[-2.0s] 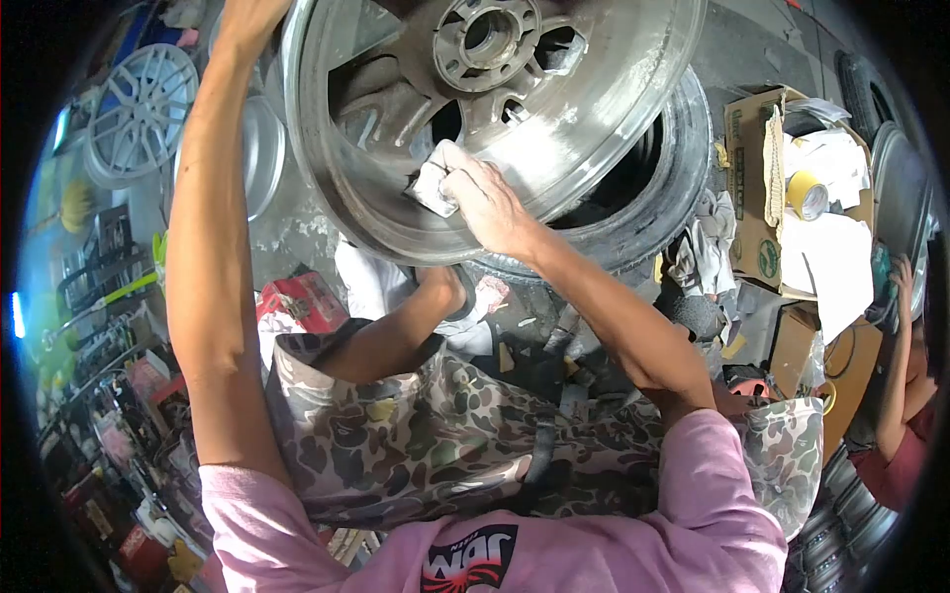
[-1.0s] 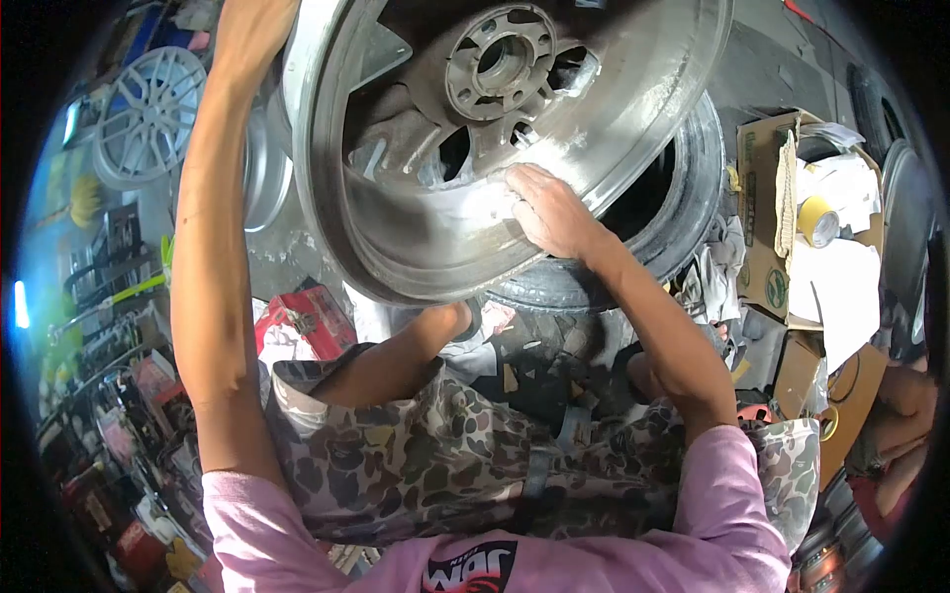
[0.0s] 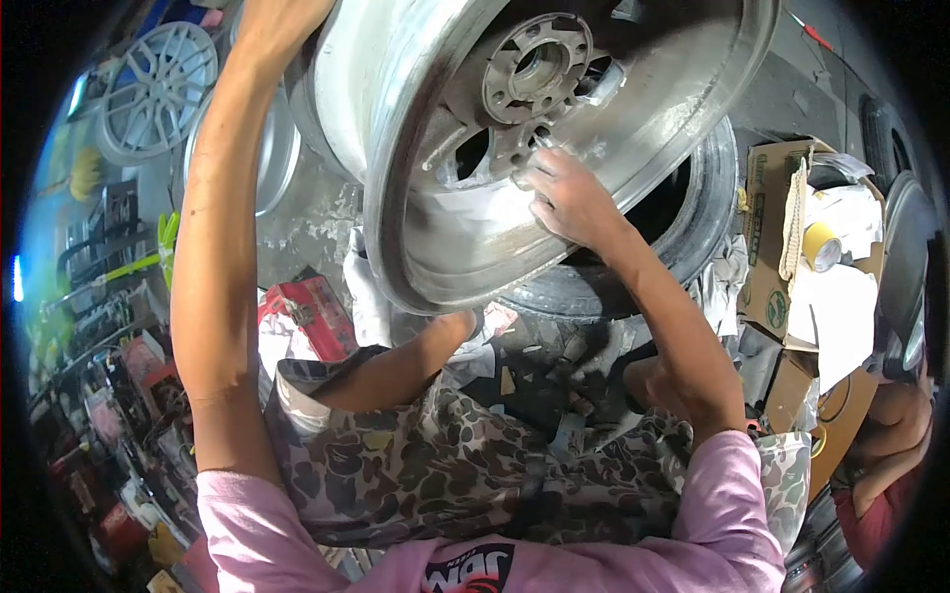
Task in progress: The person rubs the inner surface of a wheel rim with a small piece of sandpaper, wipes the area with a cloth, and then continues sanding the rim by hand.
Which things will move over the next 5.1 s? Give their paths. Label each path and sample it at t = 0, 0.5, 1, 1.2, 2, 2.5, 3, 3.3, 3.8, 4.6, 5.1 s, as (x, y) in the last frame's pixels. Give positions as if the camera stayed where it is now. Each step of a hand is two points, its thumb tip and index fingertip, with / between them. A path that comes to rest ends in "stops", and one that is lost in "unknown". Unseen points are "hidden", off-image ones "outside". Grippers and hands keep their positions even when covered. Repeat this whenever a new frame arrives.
small folded piece of sandpaper: (527, 176) (529, 171) (518, 193) (510, 197) (481, 192) (443, 185) (462, 188) (461, 188) (452, 187) (452, 178) (472, 186)
right hand: (539, 200)/(534, 185) (530, 195)/(527, 179) (521, 209)/(524, 188) (513, 216)/(517, 192) (491, 202)/(495, 193) (461, 204)/(456, 191) (460, 201)/(458, 186) (459, 201)/(459, 186) (461, 200)/(455, 185) (448, 200)/(444, 190) (463, 203)/(459, 199)

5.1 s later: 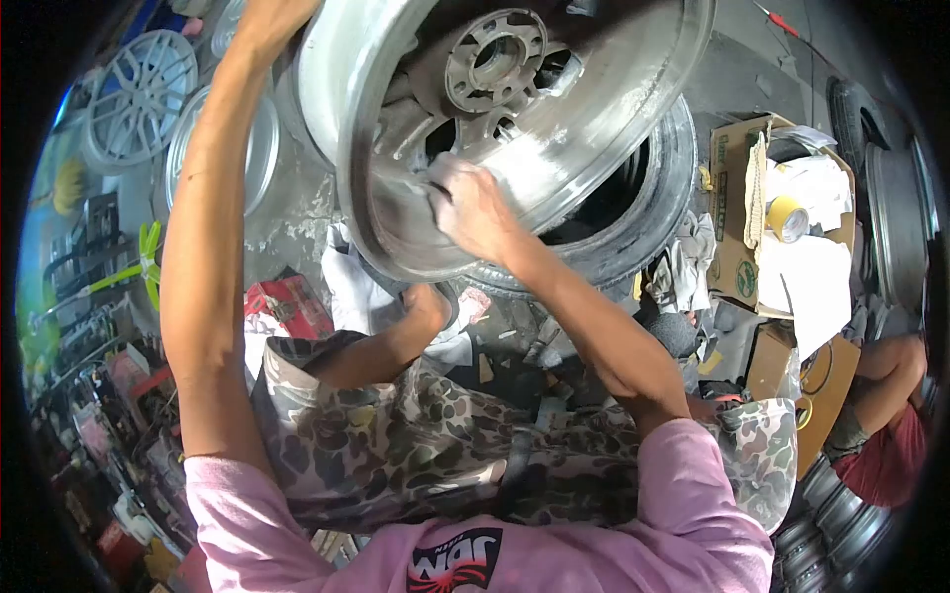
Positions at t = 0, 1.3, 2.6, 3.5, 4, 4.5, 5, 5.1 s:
large unpolished silver alloy wheel rim: (497, 95) (496, 99) (497, 100) (472, 108) (465, 120) (460, 126) stops
small folded piece of sandpaper: (439, 172) (445, 185) (560, 136) (595, 117) (566, 131) (491, 184) (552, 131) (539, 139)
left hand: outside outside outside (295, 62)/(303, 78) (266, 85)/(296, 103) (274, 75)/(301, 108) (277, 73)/(306, 92) (278, 73)/(307, 85)
right hand: (431, 187)/(428, 184) (447, 201)/(445, 198) (536, 162)/(538, 142) (596, 150)/(590, 121) (561, 161)/(548, 132) (492, 210)/(470, 183) (542, 157)/(532, 133) (535, 167)/(522, 149)

